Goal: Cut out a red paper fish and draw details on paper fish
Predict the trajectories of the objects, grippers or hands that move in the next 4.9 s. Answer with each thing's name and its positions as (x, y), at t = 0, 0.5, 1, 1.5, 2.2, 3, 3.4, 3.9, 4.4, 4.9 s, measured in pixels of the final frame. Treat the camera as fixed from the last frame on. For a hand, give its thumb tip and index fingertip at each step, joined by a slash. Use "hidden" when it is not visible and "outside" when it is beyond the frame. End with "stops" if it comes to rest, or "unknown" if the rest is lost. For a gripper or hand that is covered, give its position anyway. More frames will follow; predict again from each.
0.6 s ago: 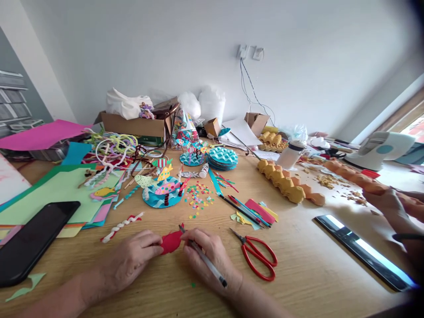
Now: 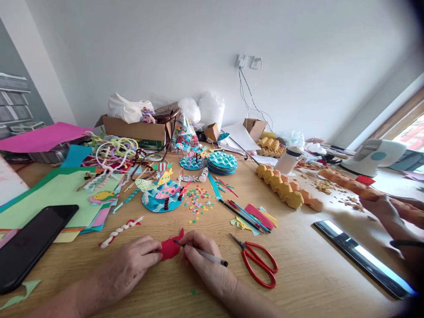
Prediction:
clear pen with black ends: (202, 254) (194, 257) (189, 257) (188, 257) (187, 258) (206, 248) (213, 244) (222, 240) stops
left hand: (150, 256)/(168, 261) (152, 258)/(168, 261) (154, 257)/(167, 263) (152, 257)/(166, 263) (152, 257)/(166, 263) (152, 252)/(158, 250) (158, 255)/(159, 248) (156, 254)/(162, 239) (158, 256)/(162, 242) (155, 256)/(163, 237)
right hand: (186, 250)/(177, 249) (179, 253)/(174, 254) (176, 253)/(169, 253) (175, 254)/(167, 253) (175, 255)/(166, 255) (210, 236)/(196, 230) (203, 236)/(196, 236) (184, 241)/(181, 240) (184, 243)/(181, 249) (185, 226)/(181, 236)

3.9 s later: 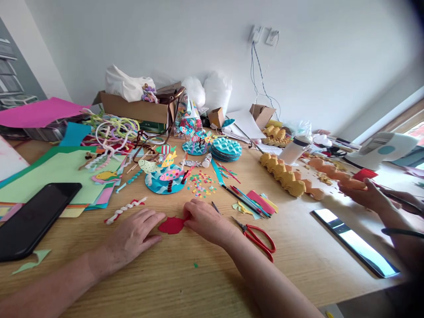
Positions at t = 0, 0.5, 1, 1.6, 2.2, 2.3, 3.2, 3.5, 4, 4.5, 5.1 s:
red paper fish: (172, 225) (177, 224) (175, 221) (165, 225) (168, 229) (165, 237) (170, 217) (172, 211) (176, 222) stops
clear pen with black ends: (217, 209) (217, 209) (217, 209) (217, 209) (217, 209) (217, 209) (217, 209) (217, 209) (217, 209) (220, 213) (200, 225)
small red paper scrap: hidden hidden hidden hidden (153, 211) (153, 213) (255, 216) stops
left hand: (160, 232)/(166, 218) (163, 233)/(166, 221) (161, 233)/(168, 216) (161, 227)/(161, 235) (150, 204)/(145, 216) (156, 205)/(149, 215) (261, 197)/(257, 197) (196, 175)/(195, 180) (161, 221)/(166, 214) (156, 231)/(169, 229) (160, 241)/(172, 231)
right hand: (188, 221)/(184, 220) (187, 222)/(185, 228) (189, 208)/(185, 216) (174, 219)/(173, 223) (181, 218)/(174, 223) (177, 222)/(171, 228) unknown

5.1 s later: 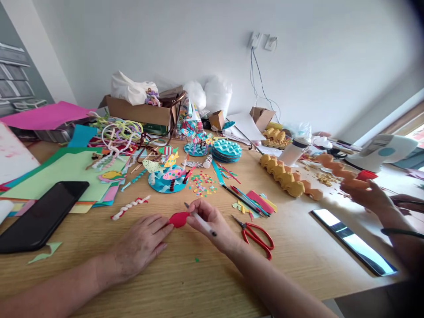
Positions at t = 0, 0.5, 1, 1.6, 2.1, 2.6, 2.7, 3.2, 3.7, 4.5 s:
right hand: (185, 221)/(191, 215) (186, 224)/(182, 224) (185, 224)/(181, 224) (185, 226)/(181, 226) stops

